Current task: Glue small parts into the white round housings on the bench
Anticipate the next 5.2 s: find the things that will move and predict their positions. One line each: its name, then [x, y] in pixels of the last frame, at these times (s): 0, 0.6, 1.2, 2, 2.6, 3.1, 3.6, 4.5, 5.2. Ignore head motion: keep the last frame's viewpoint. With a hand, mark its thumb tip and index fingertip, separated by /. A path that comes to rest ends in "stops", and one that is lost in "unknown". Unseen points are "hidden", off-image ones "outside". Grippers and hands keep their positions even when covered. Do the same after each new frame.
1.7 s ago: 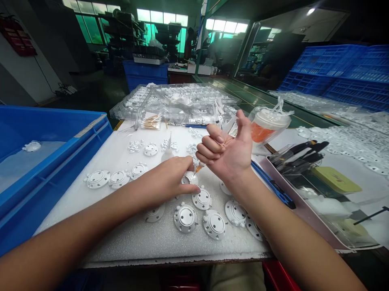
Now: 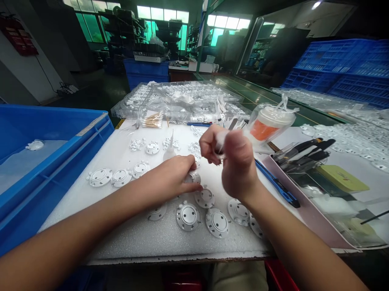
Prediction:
clear syringe with orange tip: [220, 142] [220, 131] [186, 149] stops
metal tweezers: [232, 125] [232, 125] [232, 125] [230, 133] [233, 139] [236, 140] [232, 140] [230, 140] [228, 140]
white round housing: [193, 179] [187, 162] [176, 147] [161, 116] [206, 197] [206, 195] stops
left hand: [206, 185]/[196, 174] [196, 171]/[187, 156] [167, 146]/[186, 133] [144, 94]/[174, 102] [226, 211]/[218, 201] [224, 209]/[219, 198] [222, 206]/[218, 196] stops
right hand: [236, 119]/[208, 157] [214, 133]/[209, 130] [238, 105]/[219, 116] [225, 131]/[230, 140] [224, 142]/[226, 148] [225, 150]/[229, 155] [222, 151]/[227, 157] [221, 152]/[224, 158] [219, 151]/[223, 157]

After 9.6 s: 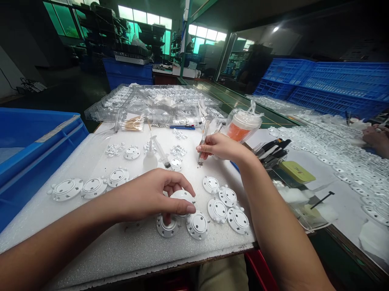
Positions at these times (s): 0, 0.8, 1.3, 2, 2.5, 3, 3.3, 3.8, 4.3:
metal tweezers: [204, 141] [203, 141] [204, 141] [204, 141] [204, 141] [205, 136] [206, 135] [196, 143] [191, 148]
left hand: [200, 209]/[196, 199] [200, 209]/[195, 199] [199, 210]/[195, 199] [200, 210]/[195, 199] [200, 209]/[195, 199] [197, 205]/[191, 191] [192, 198]/[184, 185] [193, 193]/[184, 179] [193, 195]/[188, 180]
right hand: [197, 148]/[202, 155] [198, 148]/[203, 155] [197, 148]/[203, 154] [197, 148]/[203, 155] [198, 148]/[203, 155] [196, 144]/[199, 150] [196, 144]/[195, 149] [188, 158]/[188, 161] [182, 164]/[184, 166]

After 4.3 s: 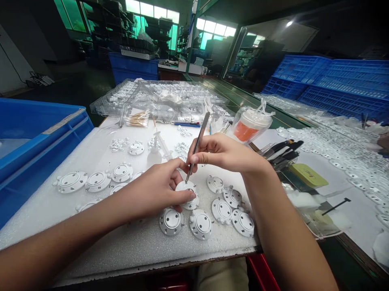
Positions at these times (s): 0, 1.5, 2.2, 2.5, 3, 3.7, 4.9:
metal tweezers: [198, 145] [215, 136] [215, 136] [215, 138] [212, 135] [216, 121] [215, 128]
white round housing: [187, 194] [189, 157] [188, 159] [188, 161] [188, 155] [119, 95] [135, 134]
left hand: [198, 194]/[193, 178] [187, 146]/[190, 155] [187, 148]/[189, 162] [188, 154]/[187, 162] [189, 150]/[187, 148] [136, 100]/[122, 82] [141, 134]/[140, 125]
right hand: [189, 162]/[190, 164] [198, 155]/[203, 142] [197, 160]/[203, 145] [196, 160]/[202, 146] [194, 153]/[203, 143] [227, 100]/[194, 117] [206, 128]/[209, 129]

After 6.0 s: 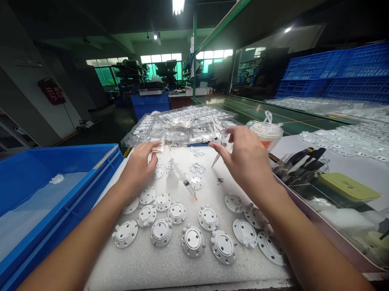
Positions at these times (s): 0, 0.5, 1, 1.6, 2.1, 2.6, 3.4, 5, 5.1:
clear syringe with orange tip: [183, 178] [187, 162] [232, 140] [217, 160] [215, 161] [215, 161] [216, 161] [219, 177] [225, 157]
white round housing: [195, 183] [195, 183] [197, 192] [196, 200] [194, 200] stops
left hand: [154, 154]/[161, 146] [180, 190]/[193, 189] [199, 199]/[203, 186] [203, 210]/[202, 200] [202, 211]/[202, 199] [202, 209]/[202, 200] [203, 208]/[202, 199] [202, 204]/[198, 193] [203, 204]/[199, 192]
right hand: [210, 146]/[219, 140] [191, 173]/[188, 168] [226, 136]/[225, 138] [228, 127]/[215, 157] [223, 133]/[214, 158] [222, 131]/[212, 159] [224, 131]/[214, 160] [221, 176]/[201, 183] [238, 143]/[211, 166]

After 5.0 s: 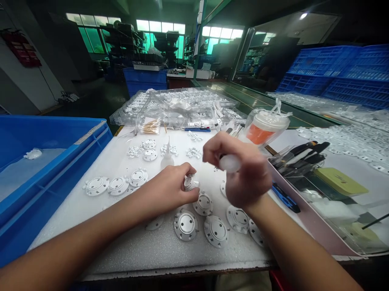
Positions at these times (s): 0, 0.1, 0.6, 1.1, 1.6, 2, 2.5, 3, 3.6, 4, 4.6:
clear syringe with orange tip: [226, 162] [234, 140] [196, 164] [191, 153] stops
metal tweezers: hidden hidden [228, 134] [223, 139] [228, 131] [227, 143] [225, 147] stops
white round housing: [191, 184] [191, 183] [189, 151] [189, 149] [212, 205] [209, 203] stops
left hand: [200, 190]/[196, 178] [201, 190]/[196, 177] [191, 153]/[189, 136] [182, 142]/[188, 130] [222, 215]/[215, 193] [221, 214]/[212, 193] stops
right hand: [252, 157]/[207, 166] [272, 117]/[220, 148] [197, 149]/[205, 149] [237, 109]/[241, 124] [218, 134]/[220, 139] [222, 148]/[222, 149] [221, 153]/[221, 154] stops

